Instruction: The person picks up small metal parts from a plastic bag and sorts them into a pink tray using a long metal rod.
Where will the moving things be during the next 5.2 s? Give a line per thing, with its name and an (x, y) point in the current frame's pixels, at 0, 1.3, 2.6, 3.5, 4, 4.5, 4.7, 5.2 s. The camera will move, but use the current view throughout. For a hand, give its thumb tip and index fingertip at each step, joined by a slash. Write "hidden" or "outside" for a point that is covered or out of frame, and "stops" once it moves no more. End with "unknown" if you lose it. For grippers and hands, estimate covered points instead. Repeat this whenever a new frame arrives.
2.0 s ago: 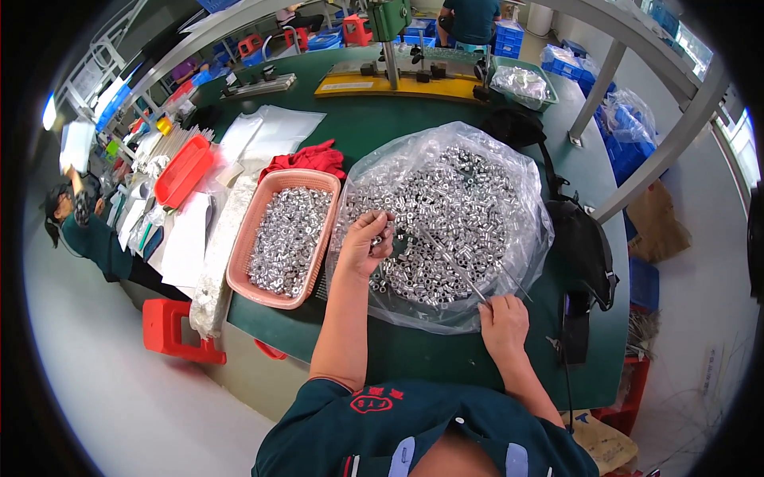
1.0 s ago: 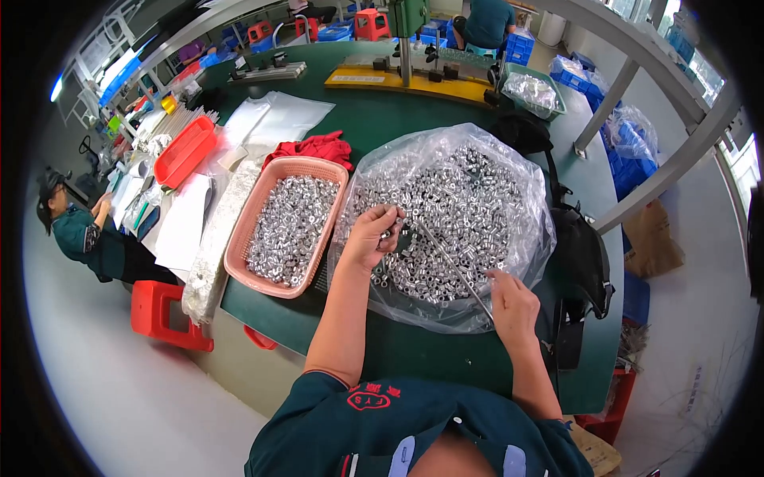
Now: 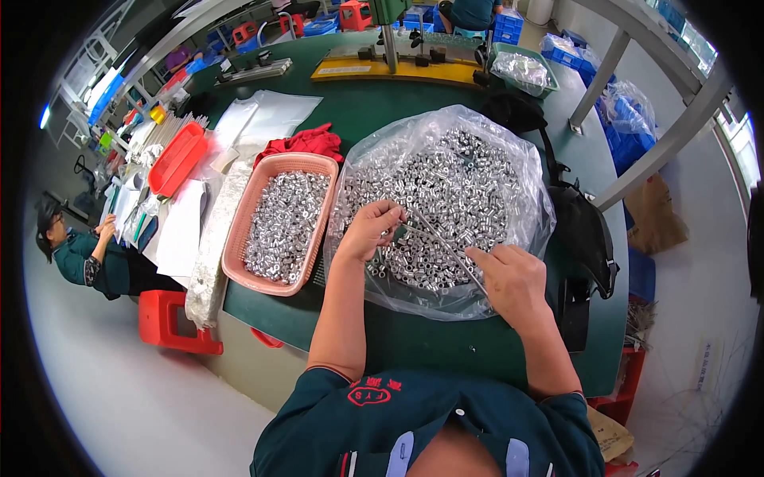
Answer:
left hand: (399, 208)/(401, 217) (376, 199)/(386, 210) (386, 199)/(391, 206) (399, 201)/(400, 208) (380, 195)/(402, 201) (387, 201)/(395, 206) (392, 205)/(394, 208) (396, 209)/(386, 214)
right hand: (491, 266)/(476, 253) (508, 263)/(516, 260) (483, 288)/(488, 288) (478, 288)/(482, 286) (478, 289)/(480, 288) (477, 291)/(480, 288) (478, 291)/(483, 289) (473, 296)/(476, 298)

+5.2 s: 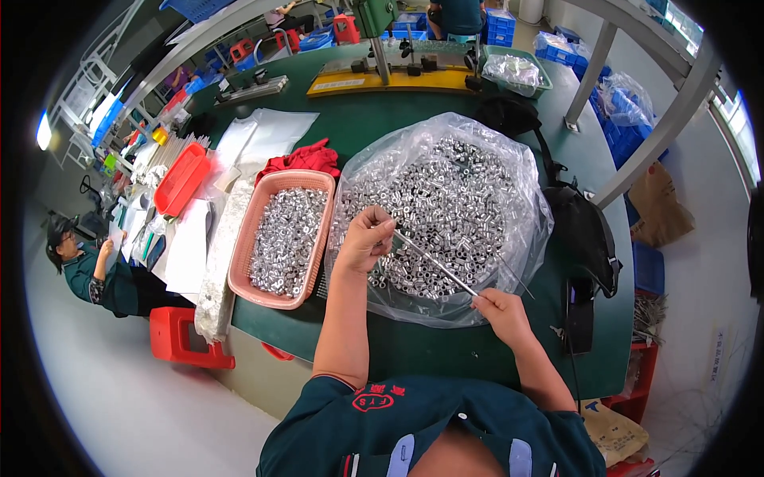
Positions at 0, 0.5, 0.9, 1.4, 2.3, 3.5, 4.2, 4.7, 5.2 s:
long metal rod: (443, 268) (449, 261) (451, 256) (445, 260) (445, 266) (446, 262) (444, 264) (457, 250) (449, 256)
handful of small metal rings: (378, 242) (408, 252) (381, 232) (383, 234) (386, 241) (387, 236) (386, 239) (405, 243) (387, 235)
left hand: (392, 221)/(383, 226) (427, 228)/(426, 238) (370, 215)/(381, 212) (376, 208)/(391, 213) (398, 215)/(400, 224) (390, 213)/(398, 214) (393, 210)/(396, 221) (411, 218)/(421, 227) (386, 212)/(396, 213)

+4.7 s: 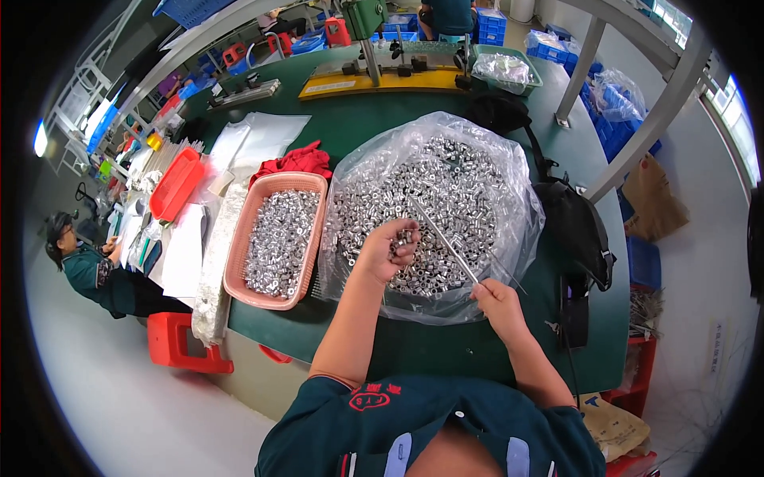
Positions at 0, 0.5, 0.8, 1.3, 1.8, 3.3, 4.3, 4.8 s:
long metal rod: (450, 248) (443, 254) (440, 257) (441, 260) (442, 260) (443, 261) (446, 257) (458, 239)
handful of small metal rings: (399, 242) (381, 234) (380, 235) (378, 238) (398, 251) (383, 240) (407, 250) (416, 255)
left hand: (404, 218)/(414, 226) (379, 212)/(389, 212) (381, 213)/(388, 208) (384, 214)/(388, 213) (419, 232)/(414, 234) (389, 214)/(400, 216) (412, 218)/(425, 220) (430, 229)/(444, 242)

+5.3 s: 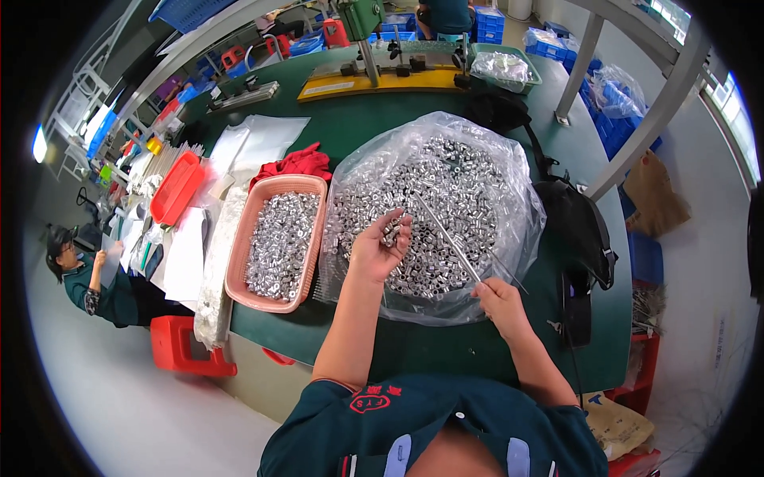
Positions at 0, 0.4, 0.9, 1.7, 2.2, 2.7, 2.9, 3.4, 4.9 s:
long metal rod: (454, 246) (442, 257) (443, 260) (446, 257) (448, 262) (448, 258) (447, 256) (441, 261) (455, 246)
handful of small metal rings: (390, 234) (380, 237) (382, 238) (389, 240) (379, 243) (392, 242) (382, 236) (380, 236) (406, 245)
left hand: (382, 215)/(396, 213) (379, 212)/(391, 212) (384, 212)/(392, 213) (392, 221)/(401, 225) (387, 218)/(391, 224) (391, 218)/(412, 223) (383, 218)/(392, 217) (371, 208)/(388, 220) (400, 214)/(423, 224)
right hand: (478, 286)/(474, 297) (473, 292)/(474, 297) (475, 292)/(479, 293) (480, 291)/(484, 291) (484, 288)/(492, 283) (481, 291)/(486, 290) stops

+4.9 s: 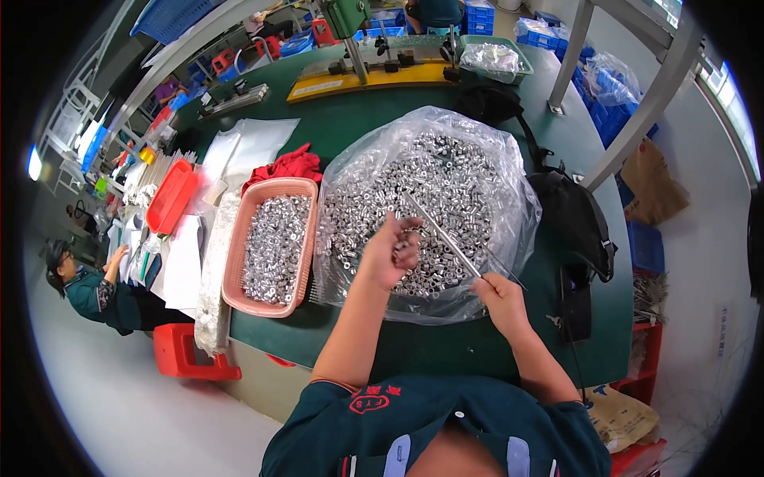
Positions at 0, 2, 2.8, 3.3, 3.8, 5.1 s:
long metal rod: (450, 243) (442, 260) (438, 255) (437, 257) (444, 254) (440, 262)
handful of small metal rings: (400, 244) (374, 241) (374, 236) (372, 237) (389, 242) (376, 240)
left hand: (393, 213)/(417, 222) (382, 216)/(380, 221) (372, 214)/(381, 221) (369, 213)/(375, 216) (390, 213)/(404, 226) (380, 217)/(387, 214)

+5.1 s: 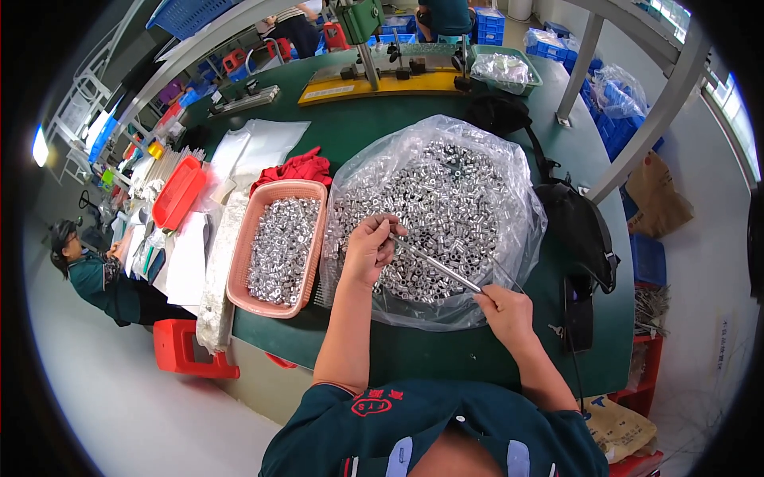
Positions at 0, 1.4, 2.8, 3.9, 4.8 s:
handful of small metal rings: (383, 246) (383, 241) (378, 237) (377, 228) (384, 224)
left hand: (388, 223)/(395, 220) (392, 225)/(399, 214) (374, 219)/(386, 210) (359, 215)/(379, 214) (379, 218)/(386, 212)

